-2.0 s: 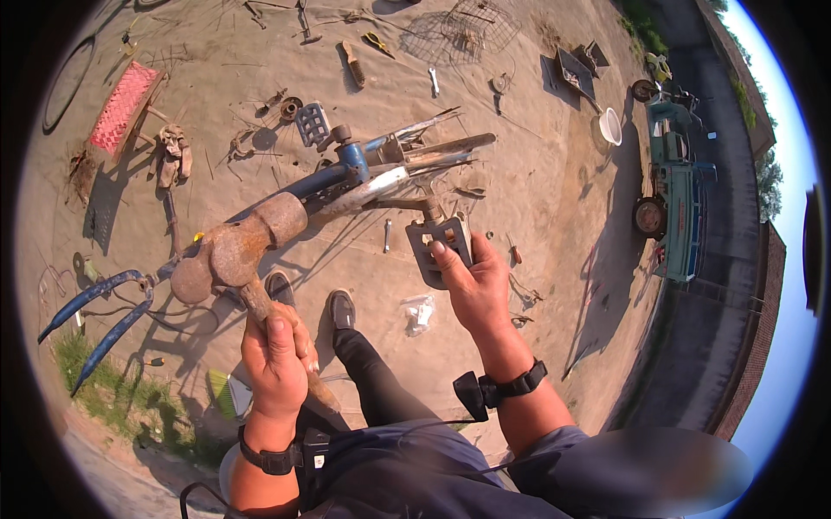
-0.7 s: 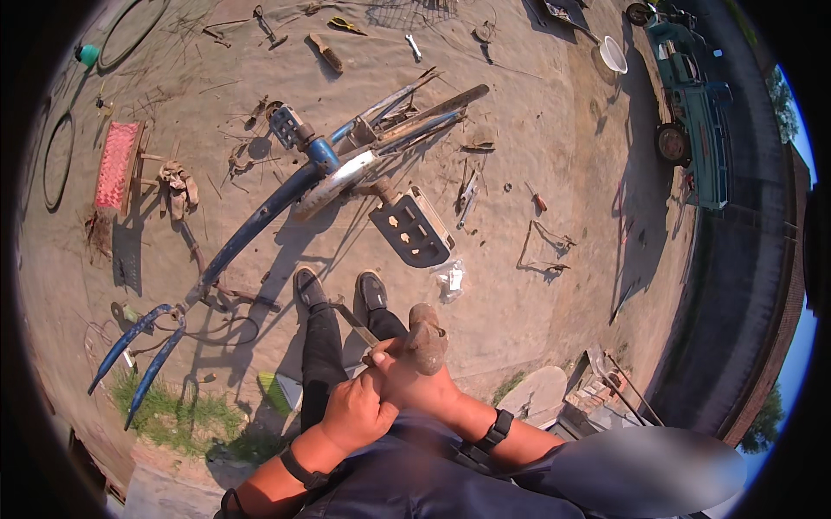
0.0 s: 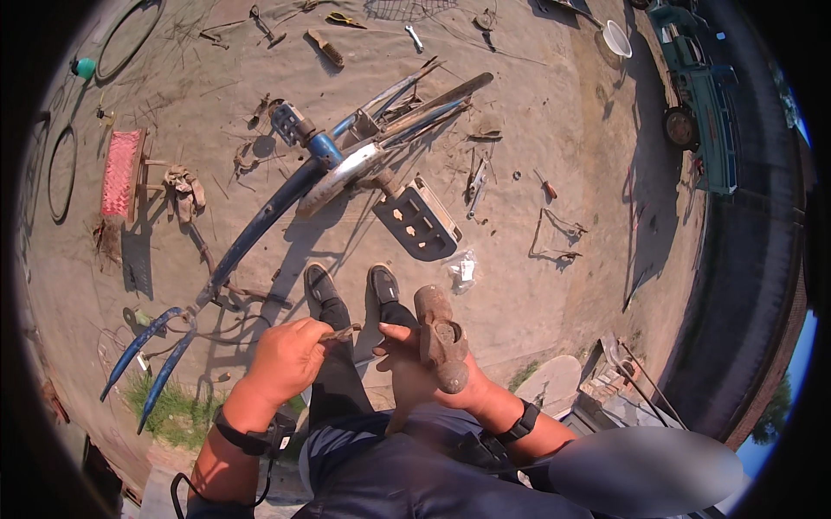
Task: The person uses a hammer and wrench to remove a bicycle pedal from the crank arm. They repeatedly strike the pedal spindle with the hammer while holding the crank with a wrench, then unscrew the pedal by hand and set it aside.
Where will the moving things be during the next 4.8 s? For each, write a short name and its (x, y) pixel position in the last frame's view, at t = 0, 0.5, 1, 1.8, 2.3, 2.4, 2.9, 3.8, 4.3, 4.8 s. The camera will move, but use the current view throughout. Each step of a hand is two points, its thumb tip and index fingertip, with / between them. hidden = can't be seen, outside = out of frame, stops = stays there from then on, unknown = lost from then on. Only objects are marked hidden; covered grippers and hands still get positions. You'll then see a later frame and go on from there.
rusty ball-peen hammer: (439, 345) (499, 250) (472, 239) (467, 238) (465, 237) (466, 235) (469, 234) (465, 231) stops
large open-end wrench: (338, 335) (341, 231) (294, 269) (303, 263) (309, 243) (309, 242) (263, 225) (279, 226) (303, 241) (314, 240)
grey bicycle pedal on crank arm: (418, 222) (418, 222) (405, 225) (403, 226) (401, 226) (401, 227) (400, 228) stops
left hand: (326, 343)/(329, 332) (335, 256)/(339, 251) (310, 277)/(319, 253) (290, 313)/(296, 300) (301, 278)/(300, 243) (302, 276)/(303, 247) (263, 233)/(268, 222) (285, 222)/(279, 207) (330, 238)/(325, 233) (329, 242)/(323, 235)
right hand: (399, 369)/(383, 331) (449, 246)/(464, 206) (426, 237)/(433, 205) (426, 233)/(429, 207) (425, 234)/(427, 207) (424, 233)/(427, 206) (427, 231)/(428, 207) (424, 234)/(424, 206) stops

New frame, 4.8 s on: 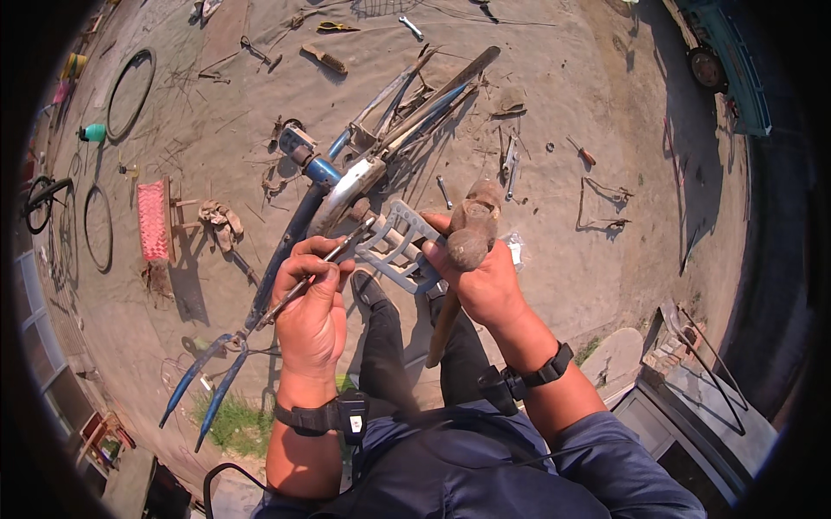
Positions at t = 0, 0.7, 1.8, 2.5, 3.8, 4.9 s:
rusty ball-peen hammer: (471, 234) (475, 234) (259, 400) (249, 376) (186, 389) (247, 422)
large open-end wrench: (316, 272) (313, 276) (307, 276) (317, 260) (318, 263) (332, 253)
grey bicycle pedal on crank arm: (403, 248) (403, 251) hidden (420, 260) (428, 256) (437, 243)
left hand: (331, 271)/(322, 266) (328, 272)/(315, 258) (312, 419)/(307, 412) (295, 415)/(291, 402) (243, 431)/(249, 413) (300, 440)/(291, 417)
right hand: (427, 248)/(421, 219) (436, 247)/(432, 218) (342, 281)/(327, 236) (339, 260)/(354, 237) (350, 251)/(357, 235) (361, 238)/(373, 219)

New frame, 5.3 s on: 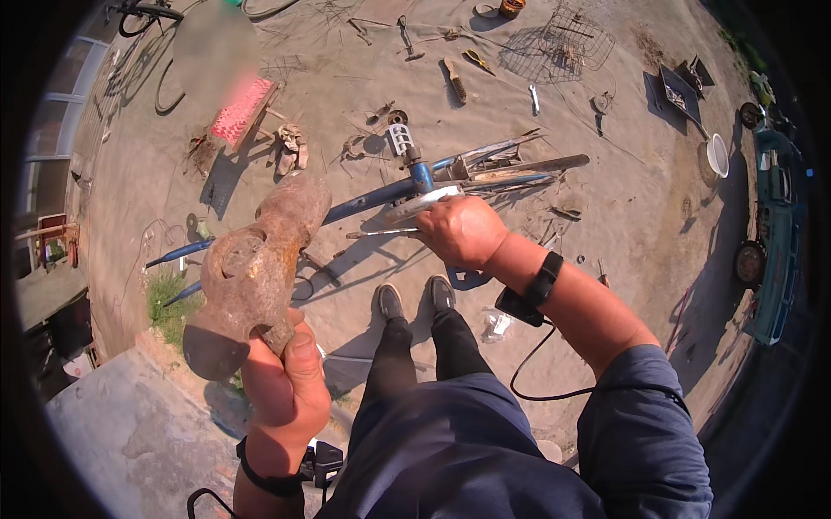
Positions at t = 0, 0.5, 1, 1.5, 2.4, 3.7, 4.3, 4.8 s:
rusty ball-peen hammer: (257, 279) (300, 267) (278, 283) (321, 260) (340, 270) (344, 263) (287, 231) (314, 227)
large open-end wrench: (390, 232) (383, 237) (393, 232) (422, 240) (393, 240) (398, 245) (415, 233) (418, 224)
grey bicycle pedal on crank arm: (467, 275) (460, 276) (469, 272) (481, 275) hidden hidden (480, 273) (487, 270)
left hand: (301, 330)/(295, 318) (310, 325)/(302, 322) (300, 328)/(308, 326) (337, 306)/(338, 305) (346, 308)/(322, 291) (330, 301)/(307, 286) (293, 275)/(278, 260) (327, 280)/(302, 248)
right hand: (420, 238)/(434, 229) (412, 239)/(426, 233) (425, 233)/(434, 226) (451, 235)/(453, 231) (419, 240)/(428, 238) (422, 243)/(431, 241) (440, 231)/(449, 230) (445, 225)/(454, 221)

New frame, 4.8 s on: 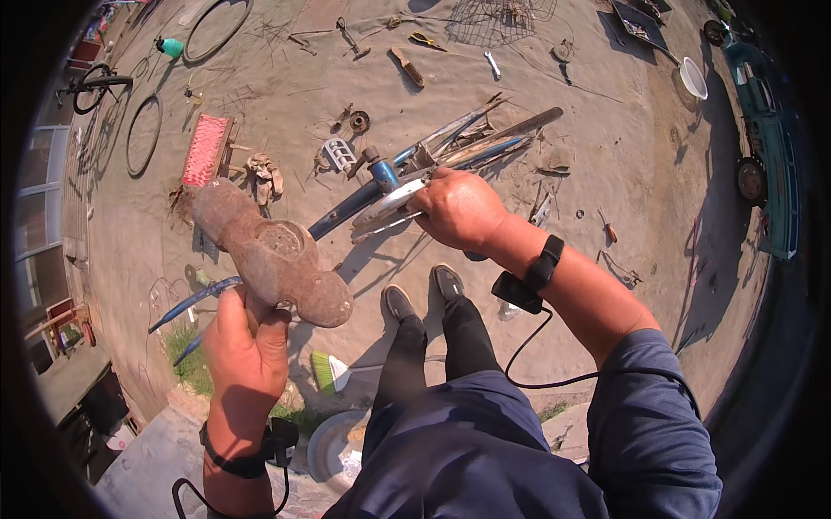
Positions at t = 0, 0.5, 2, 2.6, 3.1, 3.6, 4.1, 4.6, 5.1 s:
rusty ball-peen hammer: (270, 259) (322, 287) (343, 336) (341, 266) (291, 257) (288, 251) (328, 269) (358, 243) (365, 227)
large open-end wrench: (392, 223) (412, 198) (464, 202) (472, 217) (478, 215) (472, 221) (469, 220) (474, 222) (486, 216)
grey bicycle pedal on crank arm: (475, 254) (484, 249) (422, 270) (422, 271) (427, 257) (415, 263) (409, 263) (416, 259) (425, 251)
left hand: (292, 310)/(265, 282) (329, 324)/(313, 320) (350, 364)/(344, 368) (351, 311)/(341, 297) (341, 291)/(332, 279) (338, 286)/(319, 269) (346, 302)/(325, 278) (352, 284)/(332, 268) (355, 275)/(334, 267)
right hand: (420, 218)/(429, 211) (424, 204)/(435, 201) (434, 219)/(413, 214) (436, 241)/(421, 221) (441, 237)/(425, 223) (434, 240)/(419, 234) (430, 242)/(419, 238) (433, 237)/(422, 235) (447, 230)/(435, 227)

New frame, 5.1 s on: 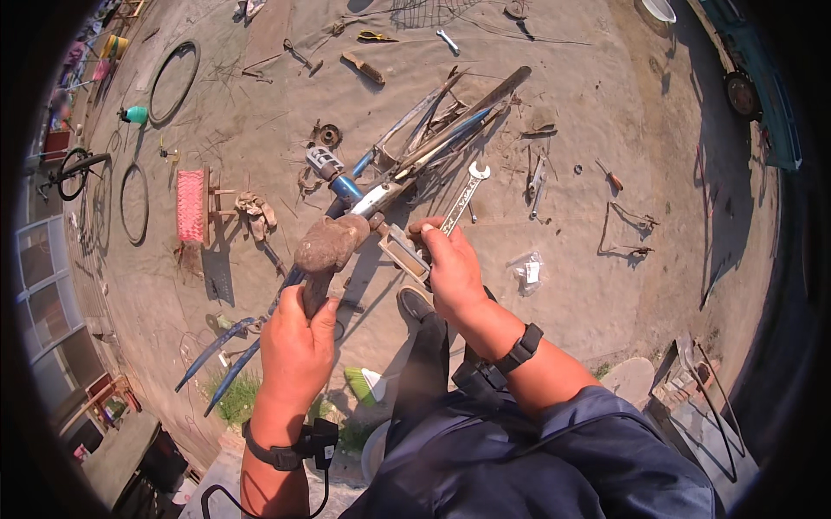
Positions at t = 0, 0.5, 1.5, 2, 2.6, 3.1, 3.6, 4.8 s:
rusty ball-peen hammer: (328, 250) (339, 238) (306, 216) (277, 204) (87, 231) (91, 237) (150, 282) (316, 330)
grey bicycle pedal on crank arm: (405, 256) (399, 256) (404, 248) (394, 256) (396, 255) (395, 258) (392, 262) (425, 268)
left hand: (329, 302)/(309, 298) (333, 296)/(312, 278) (317, 278)/(292, 274) (296, 279)/(275, 263) (198, 304)/(208, 278) (190, 296)/(210, 283) (233, 323)/(236, 315) (328, 360)/(325, 367)

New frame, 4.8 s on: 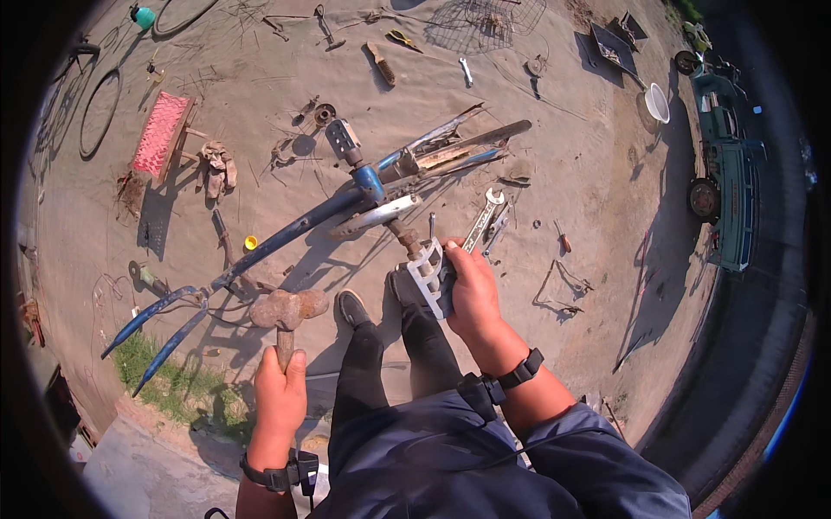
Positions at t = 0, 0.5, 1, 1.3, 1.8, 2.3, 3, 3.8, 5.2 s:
rusty ball-peen hammer: (287, 317) (309, 343) (320, 332) (330, 333) (330, 329) (356, 316) (340, 253) (308, 340) (399, 340)
large open-end wrench: (479, 226) (490, 218) (496, 212) (502, 207) (507, 204) (525, 194) (513, 187) (501, 211) hidden
grey bicycle pedal on crank arm: (431, 278) (458, 286) (474, 297) (481, 294) (486, 289) (495, 263) (464, 247) (443, 270) (454, 263)
left hand: (297, 353)/(289, 360) (313, 374)/(302, 377) (327, 360)/(318, 365) (337, 355)/(325, 361) (337, 353)/(326, 359) (361, 344)/(349, 338) (404, 292)/(398, 284) (323, 367)/(315, 374) (406, 368)/(398, 350)
right hand: (453, 244)/(436, 243) (464, 241)/(449, 241) (476, 239)/(459, 245) (483, 238)/(467, 247) (488, 235)/(471, 243) (504, 216)/(488, 211) (485, 205)/(475, 212) (461, 241)/(448, 225) (395, 353)/(397, 366)

